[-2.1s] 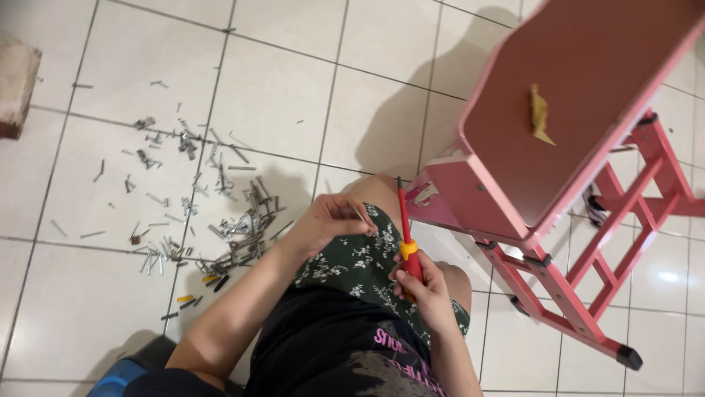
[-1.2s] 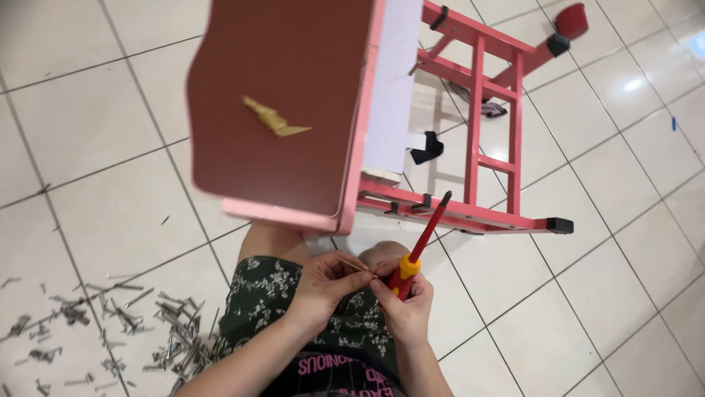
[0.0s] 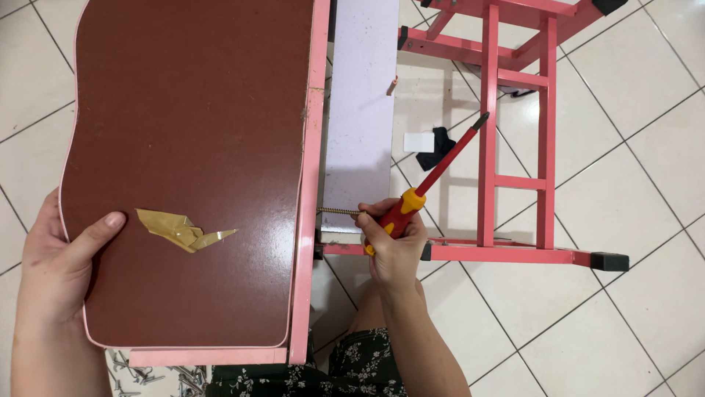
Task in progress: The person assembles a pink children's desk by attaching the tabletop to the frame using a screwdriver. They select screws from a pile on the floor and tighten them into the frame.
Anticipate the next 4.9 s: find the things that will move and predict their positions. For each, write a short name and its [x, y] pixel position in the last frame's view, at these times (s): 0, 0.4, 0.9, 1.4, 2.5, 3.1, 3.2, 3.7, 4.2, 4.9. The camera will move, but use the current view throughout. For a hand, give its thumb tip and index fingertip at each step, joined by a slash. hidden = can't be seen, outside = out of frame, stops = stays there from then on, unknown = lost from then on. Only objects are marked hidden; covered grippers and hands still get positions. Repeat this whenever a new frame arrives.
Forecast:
red and yellow screwdriver: [415, 196] [409, 193] [407, 191] [414, 187] [402, 182] [406, 183] [407, 182] [420, 181] [453, 188] [456, 200]
long brass screw: [339, 211] [336, 212] [335, 208] [334, 200] [336, 204] [341, 213] [342, 213] [353, 210] [378, 212] [381, 217]
pink children's desk with brown panel: [281, 165] [281, 161] [277, 158] [273, 151] [287, 150] [270, 161] [269, 160] [273, 156] [281, 145] [274, 144]
left hand: [117, 218]/[93, 179] [131, 227]/[112, 202] [131, 232]/[128, 227] [125, 227]/[113, 218] [125, 220]/[105, 184] [130, 225]/[107, 193] [131, 225]/[106, 188] [135, 214]/[117, 181] [136, 200]/[131, 162] [132, 189]/[129, 158]
right hand: [362, 216]/[376, 206] [358, 216]/[375, 204] [356, 213]/[371, 203] [351, 207]/[375, 191] [355, 210]/[365, 197] [360, 218]/[372, 203] [361, 217]/[373, 202] [372, 216]/[384, 202] [395, 219]/[412, 205] [394, 224]/[414, 213]

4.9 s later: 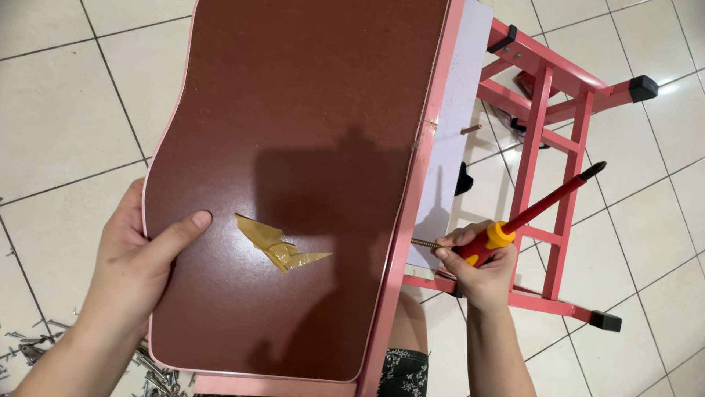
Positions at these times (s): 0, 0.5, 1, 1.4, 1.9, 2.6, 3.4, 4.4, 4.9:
red and yellow screwdriver: [504, 232] [485, 222] [474, 227] [489, 230] [483, 243] [386, 274] [413, 232] [414, 213] [431, 217]
long brass screw: [427, 244] [431, 203] [413, 198] [427, 196] [419, 201] [352, 248] [338, 235] [356, 235] [360, 233]
pink children's desk with brown panel: [380, 182] [340, 158] [350, 150] [361, 143] [367, 144] [361, 157] [358, 185] [397, 139] [381, 152]
left hand: [201, 217]/[187, 181] [140, 189]/[154, 152] [188, 207]/[178, 175] [197, 207]/[183, 167] [181, 202]/[152, 156] [188, 180]/[127, 207] [146, 145]/[62, 157] [187, 141]/[103, 138] [187, 140]/[102, 151]
right hand: [440, 251]/[462, 241] [435, 220]/[447, 222] [418, 219]/[434, 218] [430, 218]/[446, 222] [424, 226]/[447, 230] [366, 267]/[383, 272] [357, 252]/[376, 248] [374, 243]/[389, 230] [375, 241]/[397, 234]

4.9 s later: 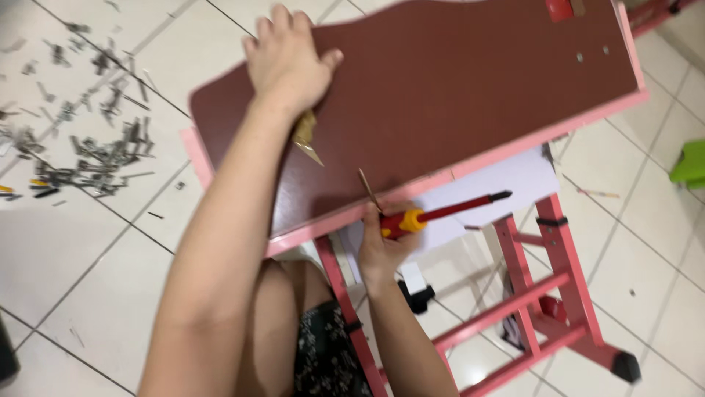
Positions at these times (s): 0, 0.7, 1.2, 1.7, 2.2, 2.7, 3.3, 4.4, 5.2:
red and yellow screwdriver: [419, 218] [424, 216] [441, 259] [440, 231] [445, 232] [431, 241] [422, 244] [438, 216] [290, 161]
long brass screw: [368, 187] [372, 188] [383, 221] [383, 207] [396, 213] [382, 224] [373, 231] [370, 211] hidden
pink children's desk with brown panel: [424, 149] [425, 144] [432, 140] [438, 151] [450, 151] [443, 148] [439, 144] [373, 133] [373, 133]
left hand: [339, 51]/[301, 19] [338, 53]/[304, 26] [339, 48]/[305, 24] [332, 50]/[305, 32] [239, 124]/[260, 98] [236, 119]/[225, 73] [212, 79]/[211, 80] [199, 259]/[176, 233] [228, 246]/[232, 245]
right hand: [371, 203]/[388, 210] [378, 205]/[397, 210] [386, 239]/[408, 243] [385, 227]/[403, 229] [390, 231]/[409, 233] [378, 243]/[391, 236] [375, 251]/[384, 245] [372, 252]/[383, 250] [262, 190]/[272, 180]

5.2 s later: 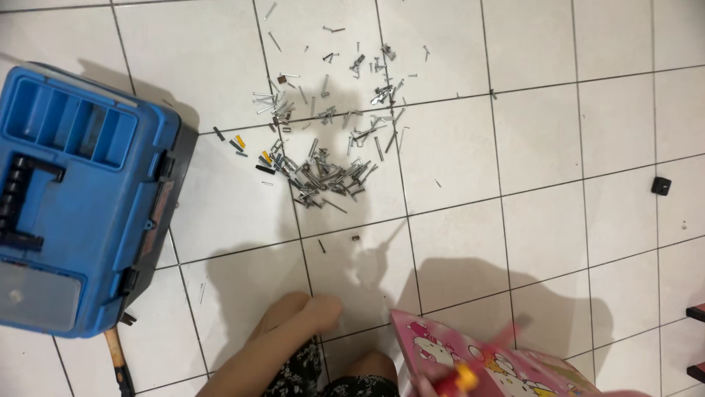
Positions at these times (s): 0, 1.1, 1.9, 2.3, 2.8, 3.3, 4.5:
red and yellow screwdriver: [468, 376] [412, 234] [413, 239] [413, 242] [410, 238] [415, 228] [344, 260]
long brass screw: hidden [390, 223] [389, 228] [387, 231] [384, 227] [390, 217] [324, 257]
small dark screw: [337, 30] [337, 30] [337, 30] [340, 67] [343, 114] [351, 138] [284, 266]
left hand: [334, 323]/[333, 318] [336, 179]/[330, 155] [340, 101]/[344, 84] [333, 83]/[340, 54] [329, 128]/[333, 123] [338, 152]/[342, 149] [297, 268]/[299, 263]
right hand: [422, 361]/[434, 357] [391, 233]/[393, 232] [393, 237]/[396, 239] [392, 240]/[393, 242] [390, 235]/[390, 237] [396, 226]/[396, 228] [324, 268]/[329, 266]

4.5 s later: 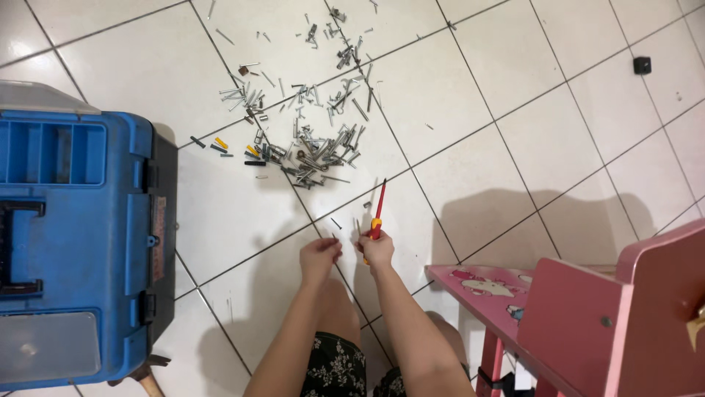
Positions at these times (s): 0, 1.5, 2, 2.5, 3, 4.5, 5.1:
red and yellow screwdriver: [377, 223] outside [642, 372] [653, 372] [668, 371] [670, 363] [665, 365]
long brass screw: [358, 226] [634, 388] [621, 345] [629, 347] [636, 348] [628, 346] [626, 345]
small dark screw: [334, 237] outside hidden hidden hidden hidden hidden
left hand: [342, 238]/[341, 235] outside [649, 392]/[662, 384] [649, 392]/[657, 380] [637, 387]/[644, 375] [626, 378]/[662, 365] [630, 384]/[668, 371]
right hand: [361, 235]/[364, 233] outside [618, 358]/[615, 354] [625, 359]/[624, 353] [634, 361]/[630, 357] [632, 354]/[630, 354] [633, 355]/[629, 352]

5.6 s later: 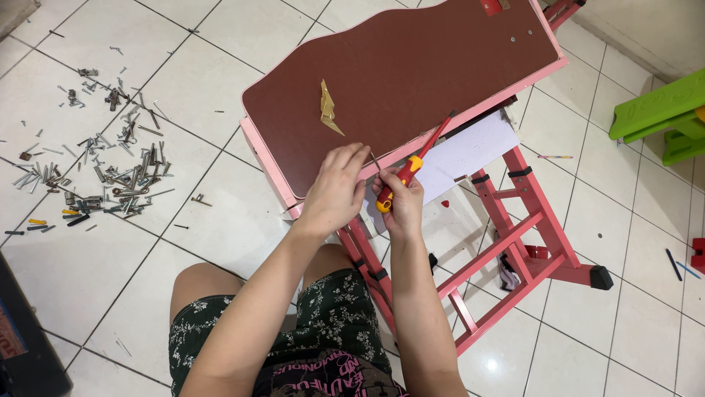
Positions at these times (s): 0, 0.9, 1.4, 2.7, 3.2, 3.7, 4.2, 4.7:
red and yellow screwdriver: [416, 161] [415, 161] [419, 179] [376, 198] [394, 203] [400, 208] [408, 221] [404, 219]
long brass screw: [376, 161] [374, 175] [383, 177] [343, 206] hidden hidden hidden hidden
pink children's desk with brown panel: [426, 121] [426, 121] [426, 121] [419, 123] [412, 125] [408, 121] [402, 110] [405, 110]
left hand: [361, 183]/[365, 146] [359, 184]/[367, 159] [352, 173]/[358, 158] [301, 55]/[280, 80] [311, 44]/[297, 73] [314, 42]/[299, 67] [312, 51]/[292, 67] [312, 53]/[290, 65]
right hand: [385, 171]/[387, 171] [383, 172]/[385, 173] [387, 190]/[389, 186] [348, 211]/[350, 206] [360, 216]/[361, 211] [361, 220]/[367, 214] [364, 232]/[373, 227] [362, 228]/[371, 222]

